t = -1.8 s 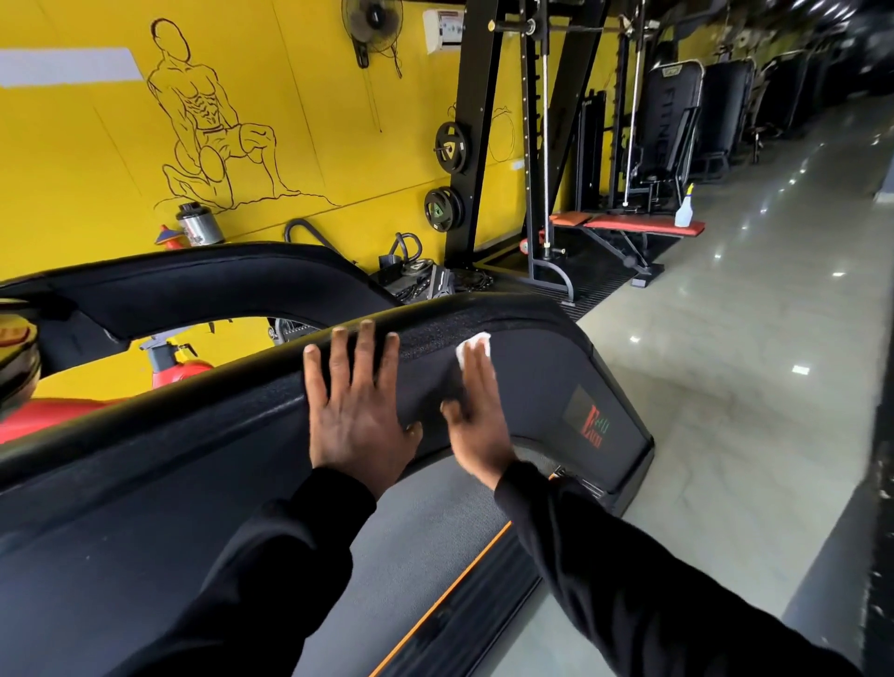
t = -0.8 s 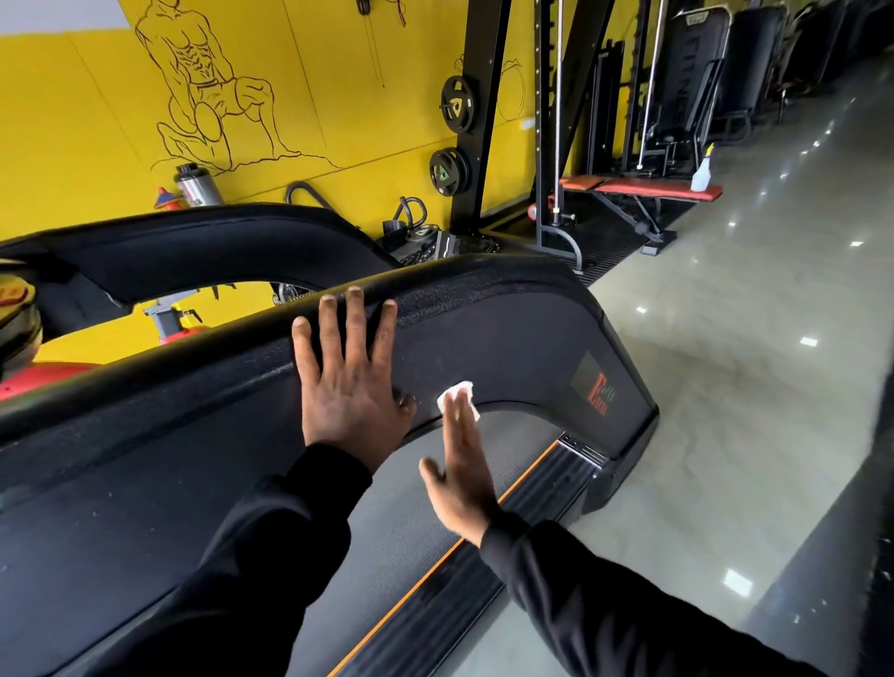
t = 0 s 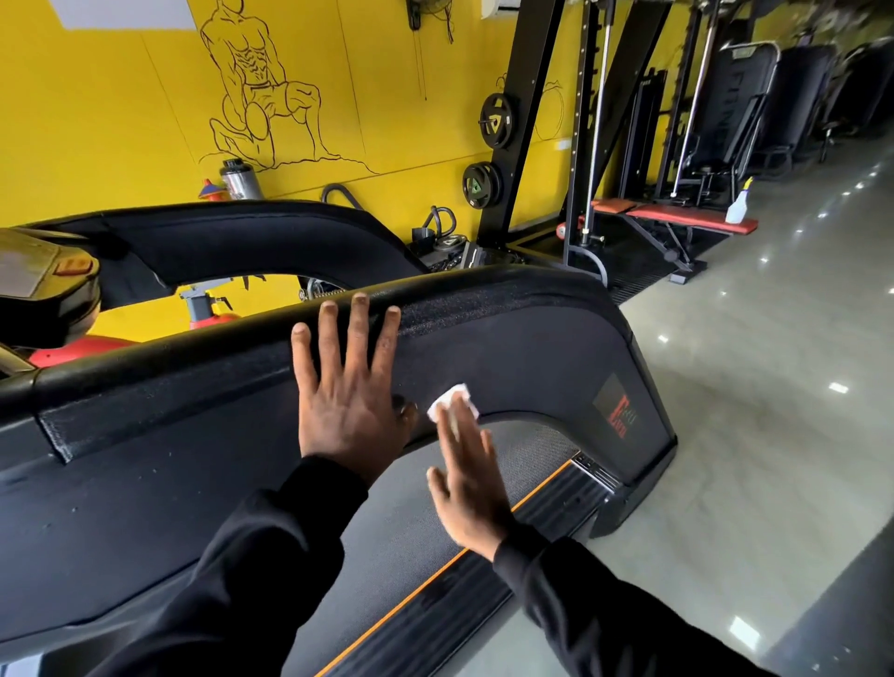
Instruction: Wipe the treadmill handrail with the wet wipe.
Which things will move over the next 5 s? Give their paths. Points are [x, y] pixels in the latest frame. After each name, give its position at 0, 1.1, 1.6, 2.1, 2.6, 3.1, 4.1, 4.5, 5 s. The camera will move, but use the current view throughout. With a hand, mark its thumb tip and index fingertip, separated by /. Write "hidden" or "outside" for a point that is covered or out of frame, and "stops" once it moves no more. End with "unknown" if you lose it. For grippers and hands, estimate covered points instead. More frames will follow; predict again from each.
white wet wipe: [453, 403] [484, 327] [429, 381] [463, 402] [389, 426] [426, 351] [399, 358] [350, 400] [369, 385]
left hand: [398, 407]/[377, 308] [380, 407]/[335, 314] [368, 413]/[330, 314] [369, 415]/[331, 317] [326, 425]/[269, 328] [328, 422]/[268, 327] [279, 435]/[196, 343] [279, 440]/[194, 345] [249, 450]/[152, 359]
right hand: [440, 454]/[461, 389] [450, 386]/[478, 326] [412, 453]/[423, 381] [429, 463]/[460, 401] [375, 495]/[379, 421] [378, 401]/[416, 343] [376, 395]/[385, 354] [345, 415]/[332, 424] [370, 403]/[357, 395]

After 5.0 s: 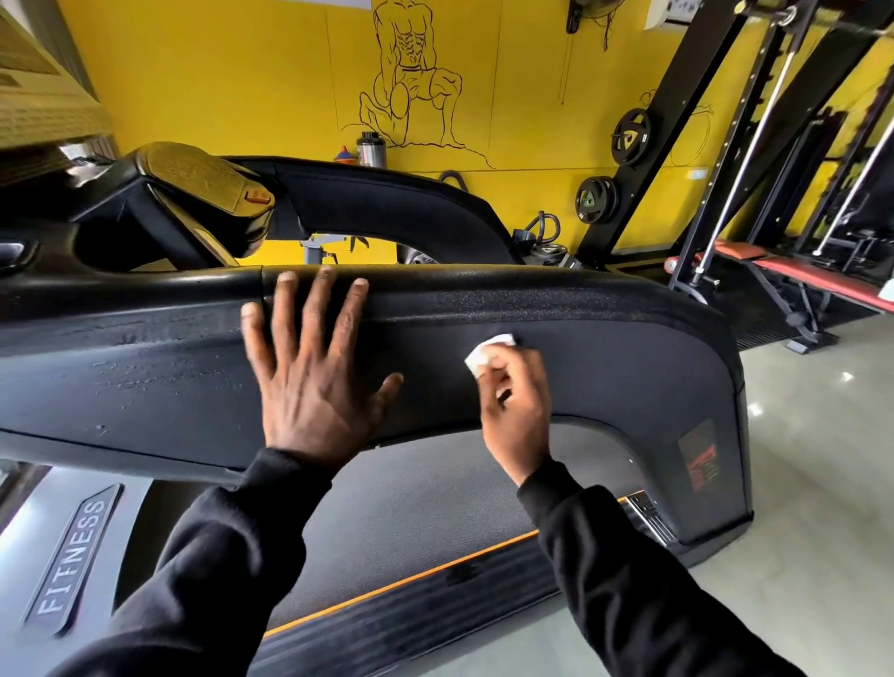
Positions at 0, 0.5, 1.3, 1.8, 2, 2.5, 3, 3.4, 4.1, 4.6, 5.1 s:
white wet wipe: [490, 352] [450, 411] [429, 341] [378, 407] [394, 378] [374, 403] [352, 351] [321, 351] [248, 424] [322, 435] [272, 364]
left hand: [383, 376]/[342, 279] [370, 381]/[325, 284] [321, 371]/[244, 284] [316, 377]/[244, 287] [315, 375]/[242, 286] [309, 377]/[242, 288] [249, 369]/[158, 293] [248, 366]/[157, 293] [175, 375]/[83, 309] [215, 400]/[83, 316] [197, 400]/[75, 315]
right hand: [486, 369]/[478, 358] [446, 422]/[431, 425] [436, 356]/[420, 351] [384, 414]/[364, 414] [390, 406]/[370, 404] [379, 410]/[355, 414] [352, 377]/[328, 370] [323, 392]/[290, 376] [264, 440]/[223, 428] [329, 442]/[308, 443] [268, 391]/[245, 379]

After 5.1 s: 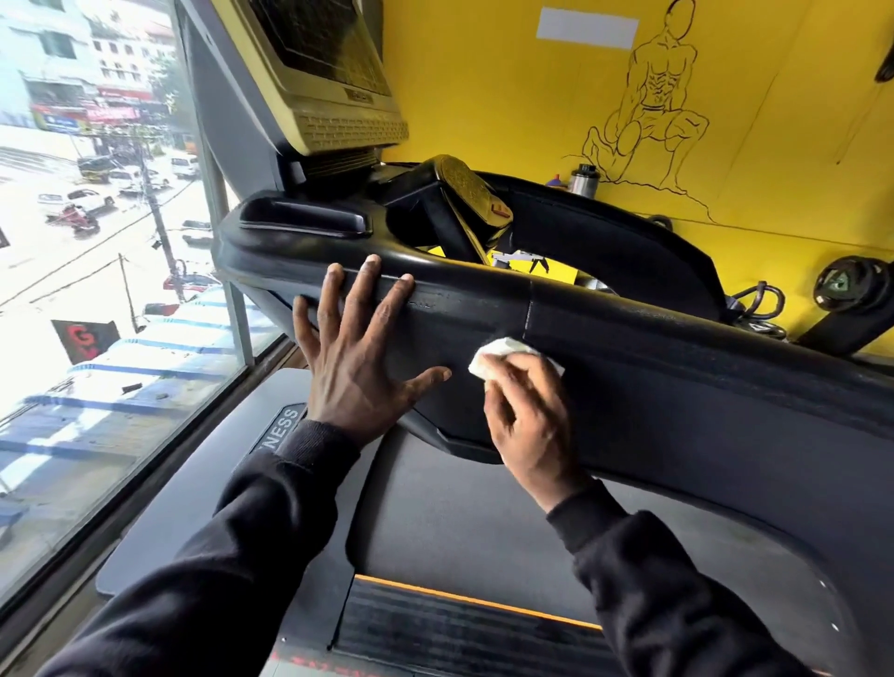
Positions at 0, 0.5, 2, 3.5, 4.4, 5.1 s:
white wet wipe: [508, 357] [457, 379] [394, 357] [441, 294] [269, 258] [324, 333]
left hand: [448, 366]/[400, 277] [407, 357]/[360, 272] [304, 358]/[266, 281] [364, 340]/[319, 277] [245, 328]/[210, 264] [288, 363]/[271, 301]
right hand: [498, 378]/[485, 362] [451, 384]/[435, 380] [403, 370]/[383, 376] [445, 320]/[426, 289] [270, 304]/[248, 282] [322, 366]/[315, 362]

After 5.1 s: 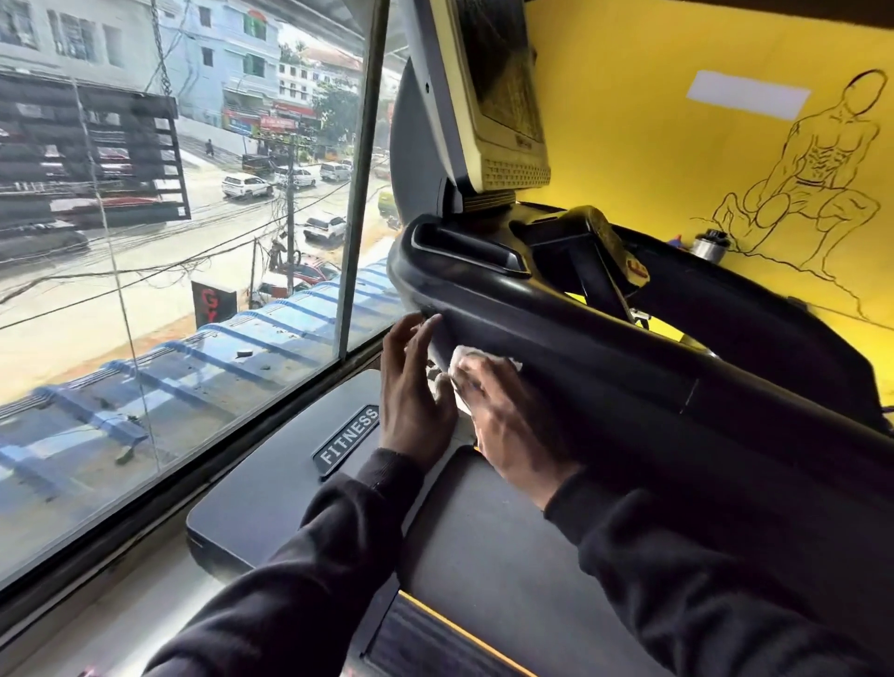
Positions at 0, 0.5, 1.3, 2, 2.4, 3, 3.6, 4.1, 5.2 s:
white wet wipe: [475, 362] [527, 406] [598, 488] [622, 569] [670, 561] [723, 585] [801, 633] [852, 672] outside
left hand: [437, 381]/[437, 322] [467, 412]/[462, 347] [538, 504]/[535, 432] [581, 574]/[590, 504] [609, 589]/[617, 525] [657, 641]/[679, 565] outside/[740, 602] outside/[785, 637] outside
right hand: [470, 393]/[458, 386] [527, 416]/[507, 416] [589, 499]/[576, 488] [630, 566]/[640, 558] [692, 566]/[706, 580] [722, 586]/[738, 595] [803, 645]/[831, 651] [835, 661]/outside outside

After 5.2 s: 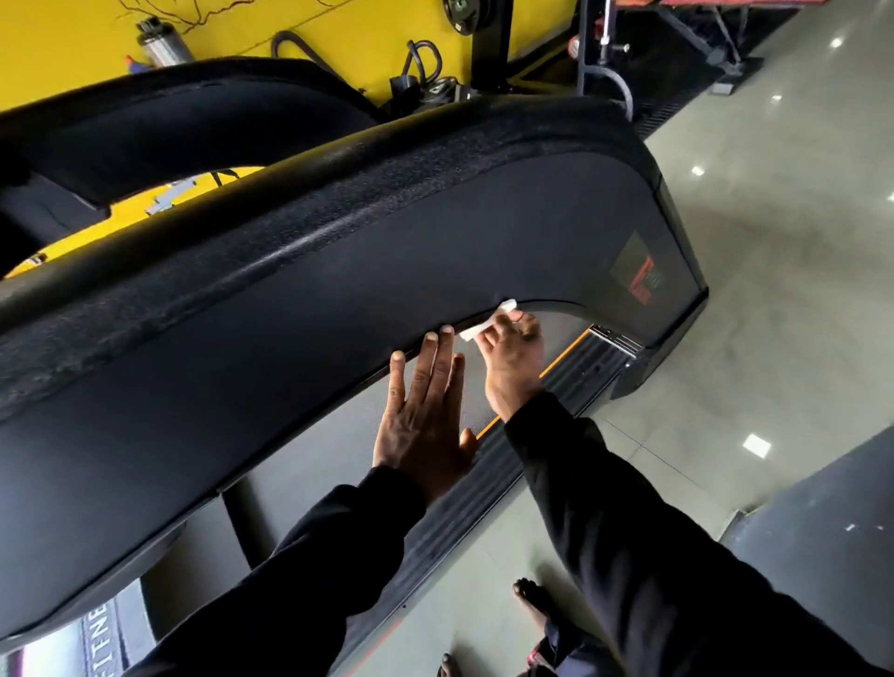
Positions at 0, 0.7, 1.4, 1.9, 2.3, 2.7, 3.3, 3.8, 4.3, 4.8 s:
white wet wipe: [487, 321] [525, 312] [547, 311] [568, 314] [572, 311] [594, 314] [715, 218] [744, 148] [692, 86] [616, 86]
left hand: [458, 432]/[444, 356] [492, 407]/[483, 325] [520, 387]/[515, 313] [534, 382]/[537, 309] [559, 385]/[556, 328] [579, 321]/[574, 285] [696, 216]/[685, 201] [728, 124]/[715, 123] [664, 79]/[655, 82] [594, 108]/[585, 117]
right hand: [488, 324]/[495, 322] [534, 304]/[533, 305] [554, 306]/[554, 309] [580, 310]/[579, 314] [569, 313]/[573, 315] [586, 300]/[596, 307] [723, 208]/[721, 213] [747, 129]/[746, 130] [693, 65]/[692, 73] [603, 71]/[608, 84]

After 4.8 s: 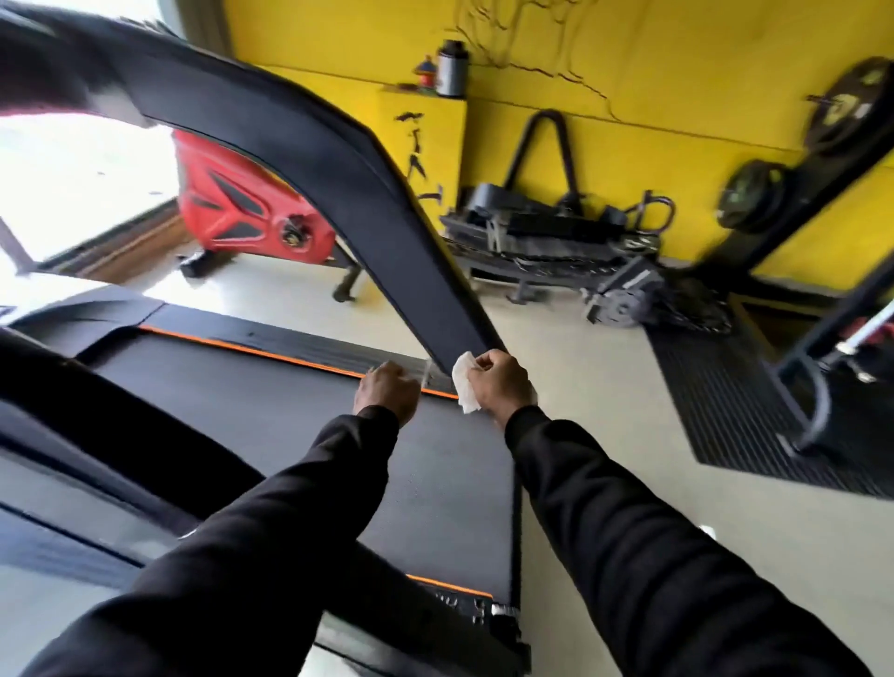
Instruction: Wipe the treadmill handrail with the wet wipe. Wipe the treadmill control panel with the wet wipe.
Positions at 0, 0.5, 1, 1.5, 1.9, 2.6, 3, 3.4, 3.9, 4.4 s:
white wet wipe: [467, 381] [336, 344] [257, 394] [133, 457] [143, 460] [81, 435] [56, 454] [55, 423] outside outside
left hand: [400, 377]/[403, 376] [289, 351]/[279, 347] [223, 441]/[181, 443] [225, 508]/[169, 512] [230, 503]/[181, 521] [211, 492]/[160, 521] [153, 498]/[128, 502] [159, 462]/[128, 476] [60, 386]/[32, 437] [48, 367]/[15, 408]
right hand: [460, 353]/[464, 370] [323, 318]/[338, 338] [229, 390]/[251, 392] [167, 444]/[137, 462] [186, 479]/[156, 502] [178, 459]/[114, 477] [143, 461]/[100, 485] [123, 395]/[82, 443] [9, 341]/outside [27, 341]/outside

